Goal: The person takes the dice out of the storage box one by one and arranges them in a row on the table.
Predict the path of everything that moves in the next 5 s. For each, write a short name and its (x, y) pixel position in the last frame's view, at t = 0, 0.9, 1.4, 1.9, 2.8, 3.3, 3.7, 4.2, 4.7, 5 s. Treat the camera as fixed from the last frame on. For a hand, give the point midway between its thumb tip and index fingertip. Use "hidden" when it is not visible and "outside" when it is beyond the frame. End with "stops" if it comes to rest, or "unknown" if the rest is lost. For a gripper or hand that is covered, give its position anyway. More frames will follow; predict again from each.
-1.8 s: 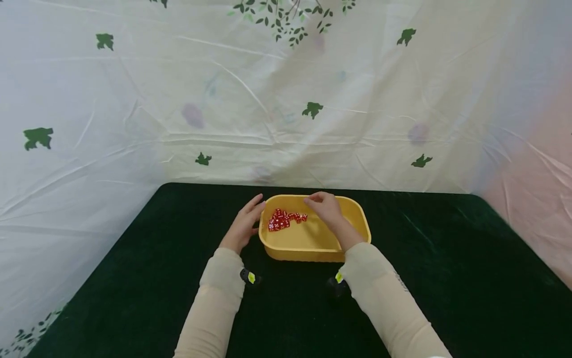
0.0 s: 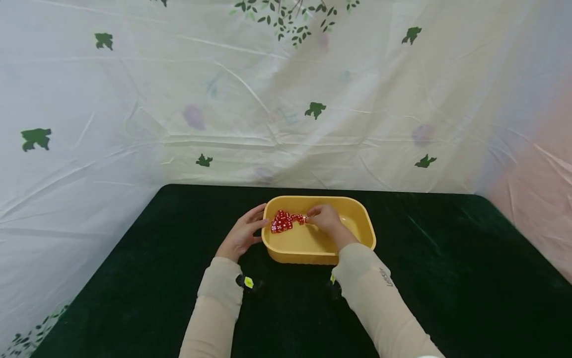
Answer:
red die with white dots: (306, 219) (307, 221) (308, 222) (307, 219) (328, 200) (356, 194) (373, 201) (379, 221) hidden hidden
right hand: (308, 218) (309, 223) (308, 224) (307, 221) (329, 201) (357, 195) (374, 200) (379, 220) (374, 230) (373, 233)

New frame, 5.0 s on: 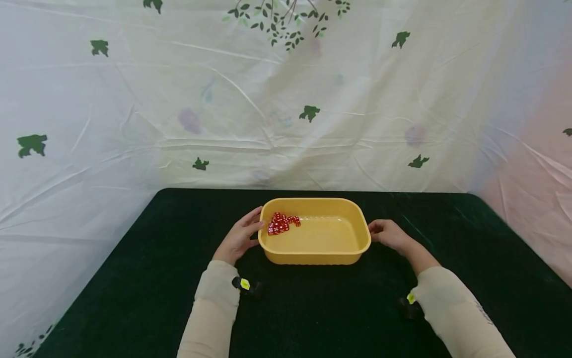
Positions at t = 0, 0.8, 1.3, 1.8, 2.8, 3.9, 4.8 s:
right hand: (368, 233) (368, 234) (382, 229) (380, 208) (339, 196) (304, 209) (287, 219)

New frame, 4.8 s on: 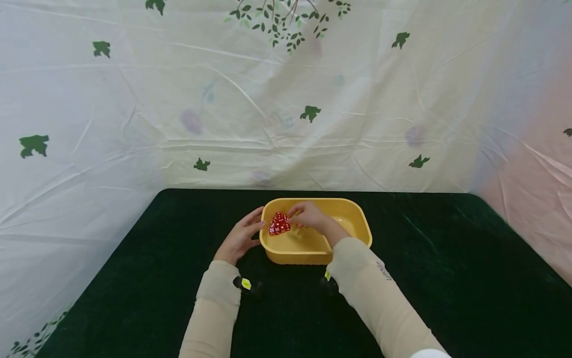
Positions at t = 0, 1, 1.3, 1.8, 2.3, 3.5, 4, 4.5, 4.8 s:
red die with white dots: hidden hidden hidden (288, 227) (289, 228) (303, 209) (320, 196) (348, 189) (364, 195)
right hand: (289, 219) (286, 225) (287, 226) (288, 228) (290, 231) (303, 210) (321, 198) (347, 190) (364, 195)

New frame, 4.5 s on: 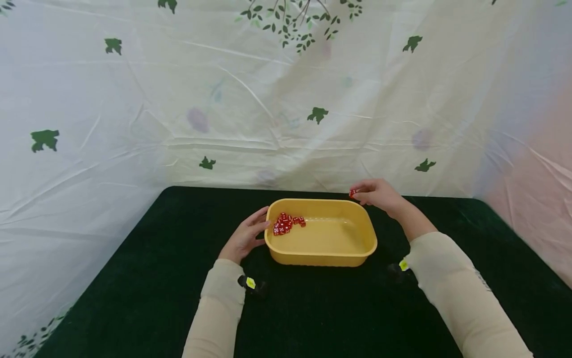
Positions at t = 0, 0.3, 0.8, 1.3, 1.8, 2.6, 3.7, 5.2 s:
red die with white dots: (353, 192) (369, 198) (381, 214) (380, 231) (377, 237) stops
right hand: (353, 193) (369, 198) (381, 214) (381, 228) (379, 235) (376, 236) (382, 224) (326, 197)

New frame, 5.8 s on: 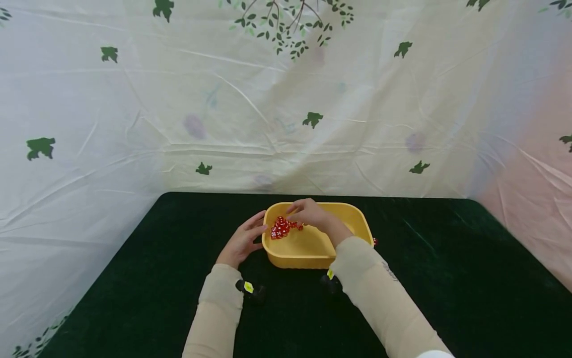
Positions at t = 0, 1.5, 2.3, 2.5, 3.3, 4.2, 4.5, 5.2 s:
red die with white dots: hidden (285, 233) (286, 234) (286, 233) (306, 215) (341, 198) (356, 198) (379, 214)
right hand: (287, 216) (284, 234) (285, 236) (285, 233) (305, 217) (341, 200) (355, 199) (377, 215)

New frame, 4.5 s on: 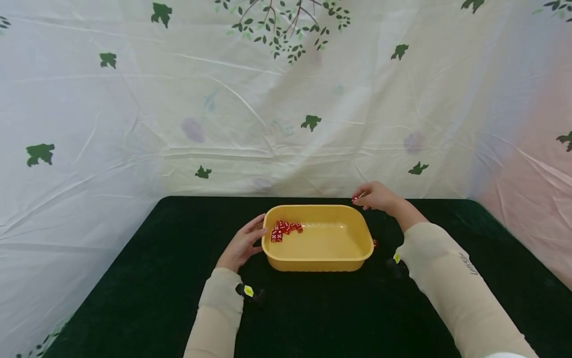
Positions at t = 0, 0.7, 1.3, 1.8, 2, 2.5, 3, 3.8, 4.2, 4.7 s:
red die with white dots: (355, 200) (378, 216) (380, 231) (381, 239) (381, 241) (380, 243) stops
right hand: (354, 201) (377, 217) (379, 231) (381, 238) (381, 240) (379, 242) (379, 242) (385, 232) (383, 217) (369, 209)

